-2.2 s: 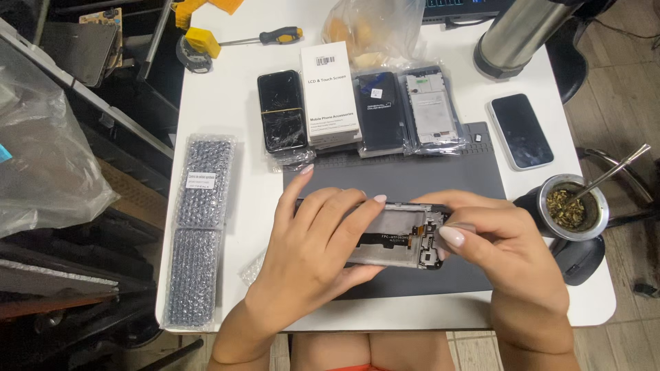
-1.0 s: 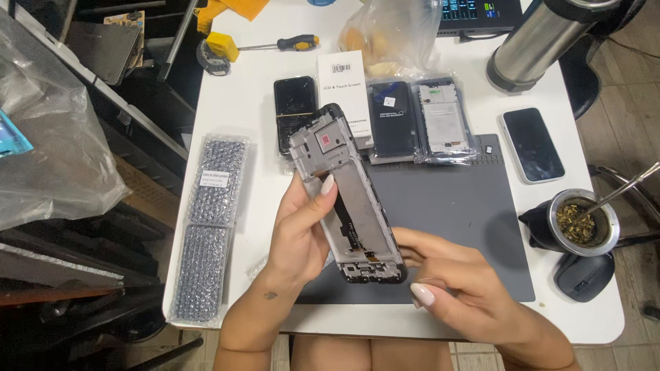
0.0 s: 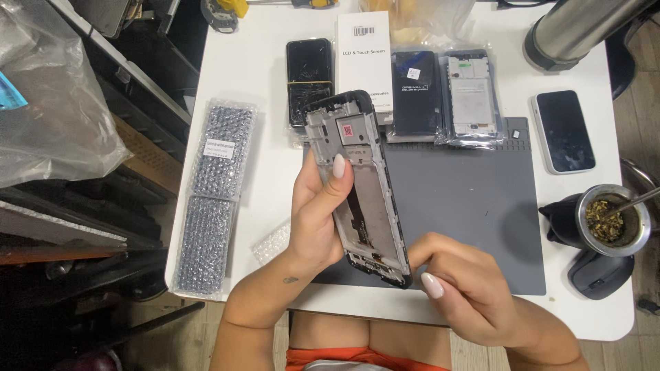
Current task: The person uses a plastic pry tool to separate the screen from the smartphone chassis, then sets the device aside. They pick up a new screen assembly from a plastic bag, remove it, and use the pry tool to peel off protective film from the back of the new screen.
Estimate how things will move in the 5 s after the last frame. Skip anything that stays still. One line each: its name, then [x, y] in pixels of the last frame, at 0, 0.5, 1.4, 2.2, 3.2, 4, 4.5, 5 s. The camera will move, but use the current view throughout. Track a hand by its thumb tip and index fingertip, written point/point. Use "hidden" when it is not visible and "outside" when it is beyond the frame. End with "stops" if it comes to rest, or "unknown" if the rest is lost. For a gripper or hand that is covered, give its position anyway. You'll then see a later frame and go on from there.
smartphone screen and chassis assembly: [358, 189] [367, 202] [363, 209] [375, 225] [380, 224] [359, 217] [359, 217] [374, 223]
small rounded pry tool: [425, 280] [423, 275] [415, 299] [427, 307] [433, 284] [425, 276] hidden hidden
left hand: [343, 161]/[351, 133] [359, 178]/[366, 152] [351, 181]/[359, 155] [366, 190]/[378, 166] [374, 203]/[372, 173] [353, 215]/[338, 174] [354, 213]/[339, 168] [373, 218]/[362, 183]
right hand: [434, 277]/[440, 295] [431, 272]/[438, 286] [414, 301]/[440, 303] [436, 304]/[430, 315] [445, 285]/[449, 299] [432, 278]/[452, 295] [429, 274]/[450, 291] [439, 266]/[454, 282]

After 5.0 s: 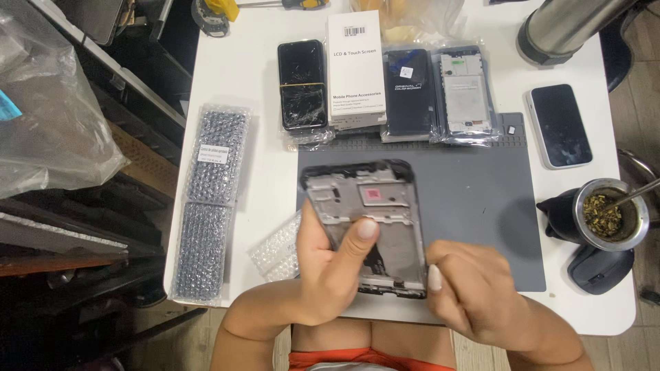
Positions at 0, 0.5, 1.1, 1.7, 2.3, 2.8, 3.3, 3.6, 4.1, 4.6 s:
smartphone screen and chassis assembly: [366, 229] [386, 234] [343, 218] [363, 238] [386, 243] [385, 241] [378, 236] [402, 249] [394, 247] [403, 249]
small rounded pry tool: hidden hidden hidden [425, 330] [432, 320] [429, 307] [427, 295] [447, 280] [446, 264] [454, 256]
left hand: [365, 224]/[354, 188] [385, 225]/[377, 189] [324, 186]/[333, 151] [351, 210]/[361, 180] [380, 212]/[388, 184] [379, 214]/[385, 185] [373, 216]/[372, 190] [398, 232]/[396, 199] [395, 237]/[386, 203] [403, 235]/[394, 203]
right hand: [434, 270]/[450, 286] [448, 263]/[456, 279] [434, 324]/[452, 340] [435, 335]/[431, 333] [436, 323]/[437, 320] [442, 314]/[453, 317] [439, 298]/[446, 310] [459, 282]/[459, 290] [454, 270]/[459, 277] [463, 260]/[467, 274]

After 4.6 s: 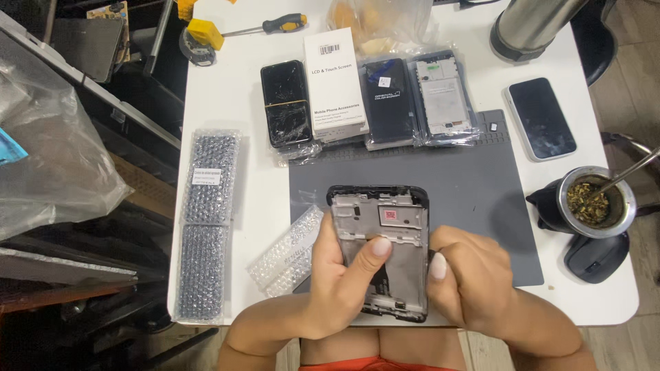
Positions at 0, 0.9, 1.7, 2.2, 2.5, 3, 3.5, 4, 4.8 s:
smartphone screen and chassis assembly: [382, 254] [341, 236] [387, 251] [398, 263] [394, 260] [404, 270] [399, 267] [371, 257] [421, 282]
small rounded pry tool: [433, 257] hidden hidden hidden hidden hidden hidden hidden [478, 229]
left hand: [379, 241]/[372, 209] [330, 226]/[318, 188] [392, 245]/[380, 214] [400, 256]/[389, 222] [397, 253]/[385, 221] [408, 262]/[402, 225] [406, 267]/[392, 240] [380, 257]/[361, 228] [426, 277]/[412, 246]
right hand: [440, 259]/[449, 273] [411, 273]/[426, 295] [444, 247]/[454, 265] [457, 253]/[462, 267] [455, 252]/[457, 268] [472, 250]/[470, 266] [463, 250]/[464, 265] [432, 253]/[436, 266] [493, 223]/[479, 249]

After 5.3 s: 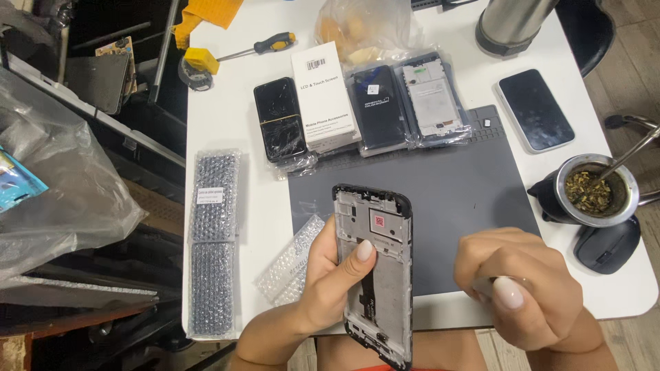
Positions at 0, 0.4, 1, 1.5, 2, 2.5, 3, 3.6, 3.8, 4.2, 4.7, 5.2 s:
smartphone screen and chassis assembly: [375, 270] [369, 269] [382, 273] [374, 266] [382, 275] [387, 285] [388, 288] [385, 286] [385, 286] [387, 282] [384, 282] [386, 289]
small rounded pry tool: [495, 285] [413, 337] [434, 268] [423, 303] [412, 340] [426, 332] [484, 265] [462, 273] [460, 279] [450, 275] [449, 266] [450, 280]
left hand: [369, 246]/[376, 218] [363, 241]/[375, 215] [376, 242]/[390, 219] [369, 234]/[379, 209] [378, 246]/[391, 225] [385, 263]/[398, 235] [389, 270]/[400, 244] [387, 266]/[399, 243] [385, 266]/[396, 238] [385, 264]/[391, 234] [384, 268]/[388, 237] [386, 274]/[396, 248]
right hand: [502, 281]/[489, 296] [412, 342]/[449, 331] [434, 266]/[439, 270] outside/[439, 350] [411, 346]/[422, 333] [431, 339]/[433, 318] [484, 267]/[466, 269] [462, 276]/[467, 287] [458, 281]/[470, 295] [456, 272]/[447, 294] [453, 262]/[443, 289] [456, 276]/[436, 304]

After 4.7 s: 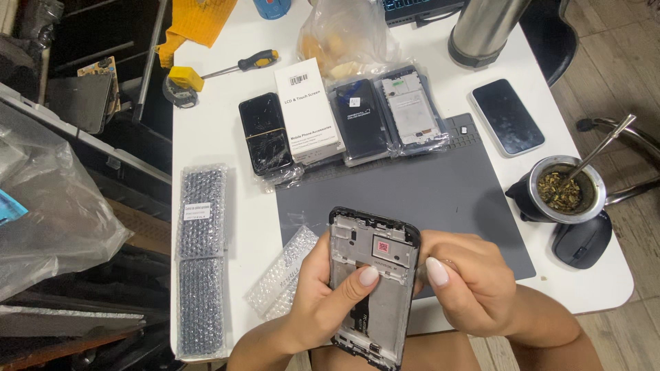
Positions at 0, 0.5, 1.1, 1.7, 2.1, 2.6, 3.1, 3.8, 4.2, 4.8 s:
smartphone screen and chassis assembly: [371, 286] [374, 293] [375, 292] [371, 294] [363, 289] [364, 286] [363, 287] [356, 287] [351, 284] [345, 282]
small rounded pry tool: [432, 267] [433, 280] [434, 278] [429, 283] [432, 296] [418, 292] [415, 286] [415, 293] [405, 296] [397, 305]
left hand: [371, 272]/[374, 242] [372, 278]/[382, 252] [372, 276]/[379, 249] [368, 277]/[376, 250] [358, 272]/[370, 248] [360, 267]/[367, 244] [357, 269]/[361, 243] [351, 268]/[355, 241] [345, 264]/[348, 238] [336, 258]/[339, 230]
right hand: [435, 262]/[428, 289] [438, 275]/[422, 305] [441, 275]/[433, 298] [436, 278]/[434, 302] [441, 286]/[445, 320] [425, 289]/[423, 306] [424, 282]/[422, 299] [426, 286]/[427, 310] [414, 296]/[418, 312] [403, 304]/[408, 317]

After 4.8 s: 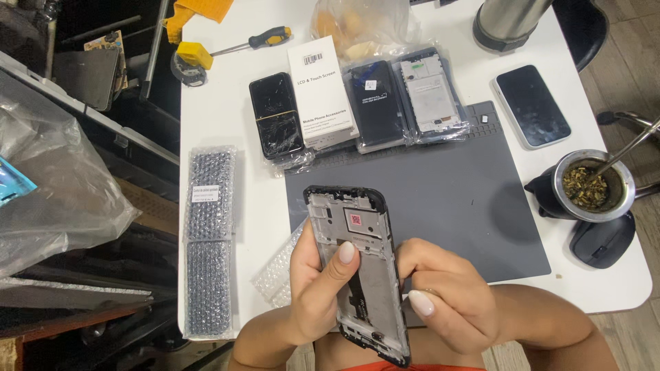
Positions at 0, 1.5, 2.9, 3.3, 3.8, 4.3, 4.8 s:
smartphone screen and chassis assembly: [358, 271] [362, 267] [345, 258] [336, 255] [336, 253] [376, 271] [396, 277]
small rounded pry tool: [412, 298] [422, 289] [412, 296] [402, 300] [405, 303] [461, 229] [468, 231]
left hand: [349, 247]/[353, 218] [355, 247]/[358, 220] [335, 237]/[336, 203] [325, 234]/[326, 199] [322, 232]/[324, 200] [376, 255]/[376, 220] [396, 260]/[398, 227]
right hand: [420, 298]/[422, 310] [427, 286]/[436, 300] [413, 293]/[424, 307] [409, 303]/[422, 313] [407, 304]/[417, 308] [471, 219]/[442, 242] [478, 228]/[474, 251]

